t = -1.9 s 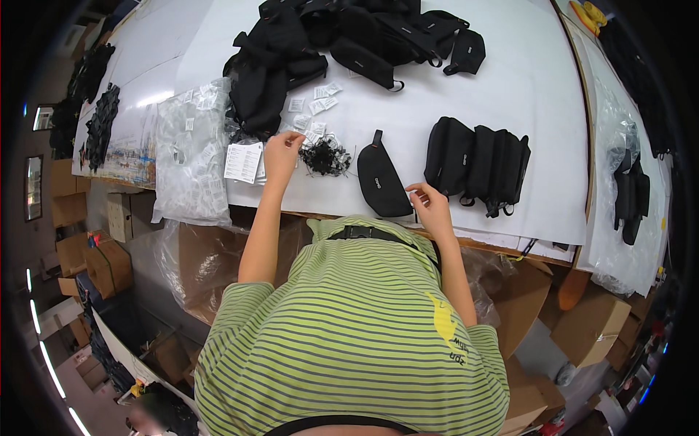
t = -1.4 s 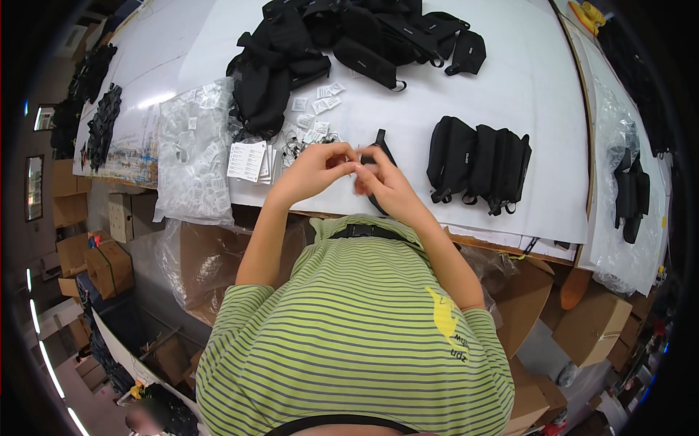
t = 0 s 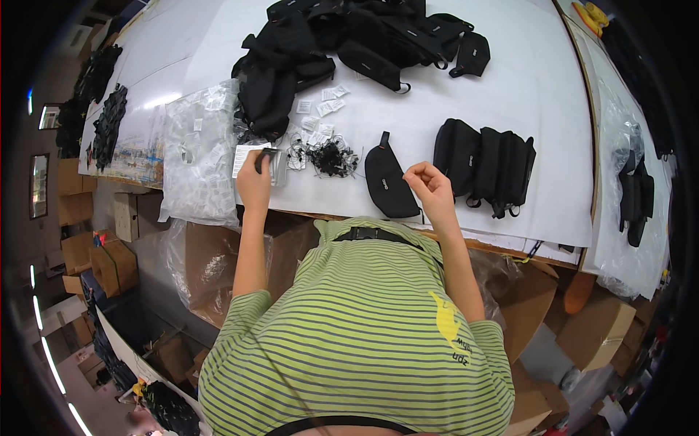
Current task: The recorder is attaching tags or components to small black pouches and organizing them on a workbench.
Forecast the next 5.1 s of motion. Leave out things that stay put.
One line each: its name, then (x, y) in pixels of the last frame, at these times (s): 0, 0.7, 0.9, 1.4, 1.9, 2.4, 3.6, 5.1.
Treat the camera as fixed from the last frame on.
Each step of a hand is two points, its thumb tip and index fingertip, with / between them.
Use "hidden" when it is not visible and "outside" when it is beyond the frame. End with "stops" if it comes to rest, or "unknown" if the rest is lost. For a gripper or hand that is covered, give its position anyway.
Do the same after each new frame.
black zip pouch: (389, 181) (389, 181) (389, 181) (389, 181) (389, 181) (414, 171) (413, 198) (411, 205)
black and white hang tag: (262, 161) (345, 212) (360, 205) (374, 212) (409, 214) (428, 190) hidden (419, 175)
thin black tag string: (405, 177) (400, 191) (379, 187) (394, 187) (416, 177) (430, 170) (393, 163) (412, 188)
left hand: (267, 157)/(262, 153) (345, 211)/(348, 202) (365, 202)/(365, 190) (380, 194)/(386, 183) (410, 176)/(408, 176) (407, 155)/(401, 149) (383, 152)/(376, 147) (407, 192)/(402, 190)
right hand: (406, 175)/(404, 177) (398, 193)/(399, 193) (385, 195)/(389, 192) (398, 189)/(395, 197) (421, 179)/(415, 188) (431, 175)/(429, 179) (401, 180)/(400, 179) (415, 187)/(415, 189)

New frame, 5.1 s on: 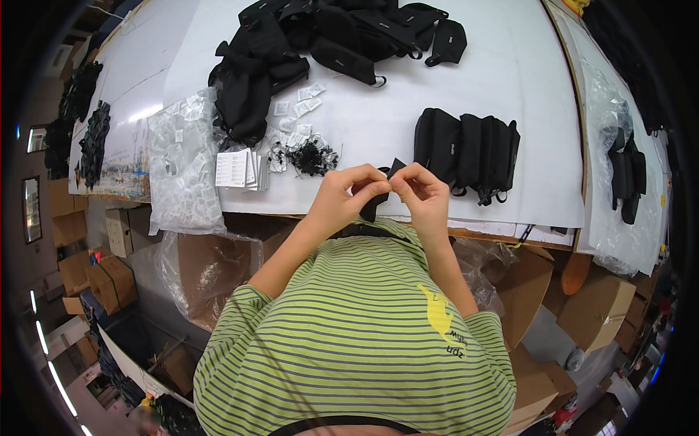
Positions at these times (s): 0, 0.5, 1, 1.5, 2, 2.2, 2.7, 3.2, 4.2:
black zip pouch: (371, 203) (350, 225) (334, 239) (347, 226) (347, 234) (335, 242) (342, 217) (357, 228) (365, 209)
black and white hang tag: (395, 169) (381, 184) (402, 195) (414, 190) (390, 197) (413, 203) (467, 220) (427, 131) hidden
thin black tag string: (389, 182) (413, 202) (424, 214) (436, 219) (433, 205) (432, 201) (429, 192) (420, 182) hidden
left hand: (384, 187)/(379, 185) (369, 191)/(379, 190) (315, 231)/(320, 221) (330, 221)/(327, 211) (322, 233)/(316, 221) (303, 264)/(305, 255) (323, 228)/(326, 214) (358, 241)/(359, 235) (354, 217)/(354, 207)
right hand: (392, 181)/(392, 183) (440, 183)/(425, 196) (462, 191)/(445, 207) (483, 213)/(462, 217) (397, 187)/(381, 167) (372, 247)/(356, 222) (486, 213)/(459, 197) (436, 137)/(416, 150) (378, 211)/(391, 208)

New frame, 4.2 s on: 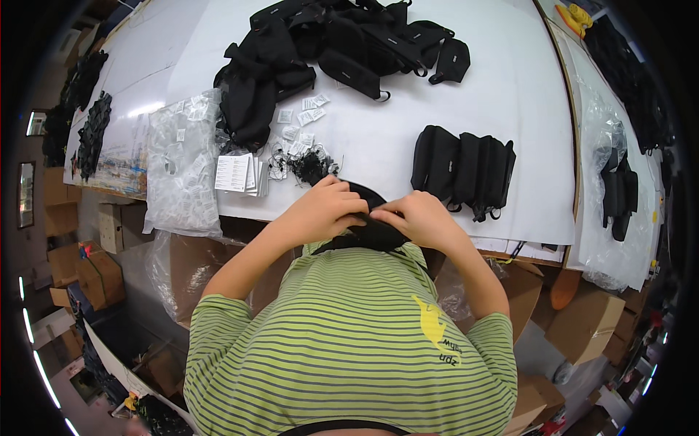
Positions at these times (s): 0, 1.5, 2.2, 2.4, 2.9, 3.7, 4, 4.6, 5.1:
black zip pouch: (366, 221) (352, 154) (383, 192) (383, 201) (350, 152) (388, 212) (393, 233) (531, 180) (516, 179)
left hand: (354, 228)/(355, 219) (353, 147)/(353, 139) (393, 177)/(389, 169) (392, 180)/(394, 173) (349, 130)/(357, 129) (359, 197)/(367, 180) (363, 218)/(374, 209) (253, 173)/(250, 163) (249, 176)/(240, 166)
right hand: (378, 224)/(390, 222) (404, 183)/(393, 177) (423, 162)/(432, 168) (431, 163)/(440, 170) (387, 203)/(399, 189) (429, 219)/(435, 195) (436, 234)/(433, 225) (530, 201)/(539, 196) (521, 214)/(533, 201)

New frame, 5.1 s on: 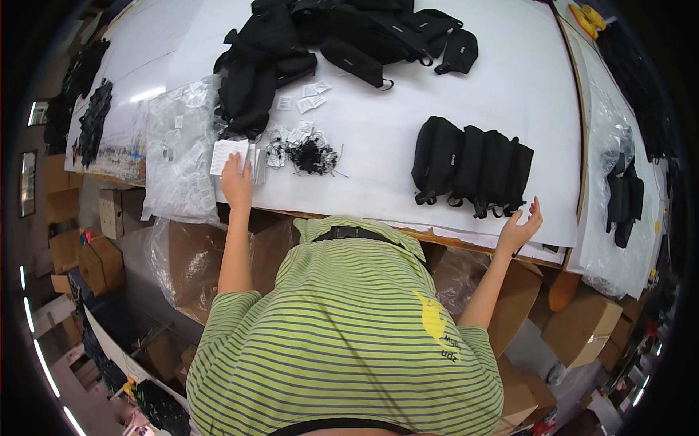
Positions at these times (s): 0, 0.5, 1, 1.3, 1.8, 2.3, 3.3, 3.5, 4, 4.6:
black zip pouch: hidden hidden hidden hidden hidden hidden (256, 112) (282, 114) (358, 154) (355, 164)
black and white hang tag: (229, 157) (303, 201) (312, 229) (318, 218) (325, 211) (328, 229) (348, 199) (356, 191) (375, 204) (381, 204)
thin black tag string: hidden (347, 147) (338, 140) (357, 141) (352, 182) (343, 189) (373, 172) (375, 165) (370, 176) (383, 178)
left hand: (247, 163)/(237, 153) (303, 202)/(302, 197) (327, 227)/(329, 222) (325, 218)/(332, 207) (339, 205)/(343, 180) (336, 193)/(340, 187) (269, 125)/(262, 126) (295, 122)/(295, 122) (363, 175)/(364, 171) (368, 179)/(369, 177)
right hand: (523, 211)/(536, 199) (349, 151)/(352, 149) (345, 136)/(348, 137) (364, 145)/(367, 145) (353, 190)/(357, 186) (348, 193)/(350, 195) (374, 184)/(369, 189) (372, 181)/(368, 183) (372, 182)/(374, 177) (395, 179)/(396, 179)

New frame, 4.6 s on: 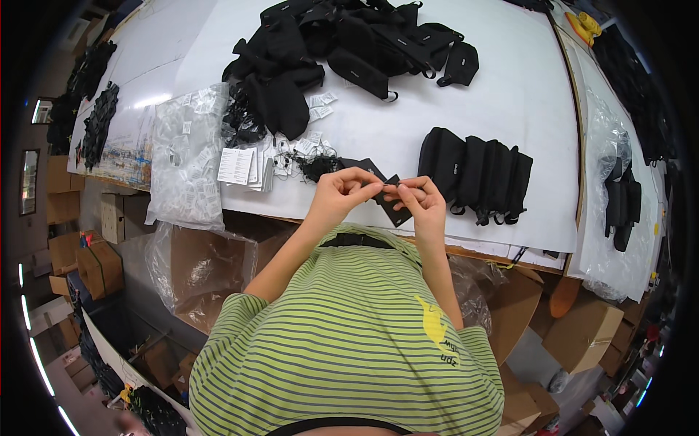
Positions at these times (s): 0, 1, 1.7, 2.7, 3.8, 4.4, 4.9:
black zip pouch: (364, 171) (361, 174) (363, 175) (371, 182) (382, 175) (381, 219) (358, 234)
black and white hang tag: (394, 204) (394, 214) (389, 212) (411, 225) hidden hidden (433, 237)
thin black tag string: (390, 185) (388, 191) (385, 186) hidden hidden hidden (415, 232)
left hand: (376, 186)/(376, 184) (379, 198)/(376, 195) (378, 189)/(375, 192) (408, 240)/(406, 235) (368, 186)/(376, 179) (359, 223)/(364, 212) (339, 244)/(338, 230)
right hand: (402, 186)/(402, 186) (393, 190)/(392, 193) (391, 185)/(390, 190) (371, 192)/(379, 184) (413, 182)/(419, 178) (398, 201)/(396, 198) (418, 246)/(422, 237)

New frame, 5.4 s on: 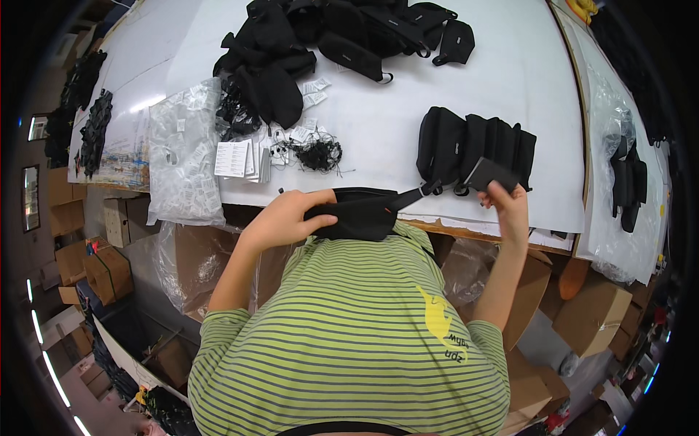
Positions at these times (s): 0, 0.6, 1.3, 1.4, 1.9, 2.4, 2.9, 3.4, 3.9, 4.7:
black zip pouch: (356, 215) (358, 212) (360, 208) (361, 203) (381, 215) (374, 191) (363, 160) (331, 131) (375, 174) (347, 134)
black and white hang tag: (491, 177) (458, 146) (450, 139) (456, 138) hidden hidden hidden hidden hidden hidden
right hand: (486, 185)/(486, 189) (469, 139)/(459, 156) (459, 131)/(454, 128) (457, 131)/(455, 141) (383, 212)/(392, 205) (400, 214)/(408, 204) (393, 187)/(398, 176) (367, 177)/(380, 172) (423, 132)/(407, 116) (378, 205)/(381, 200)

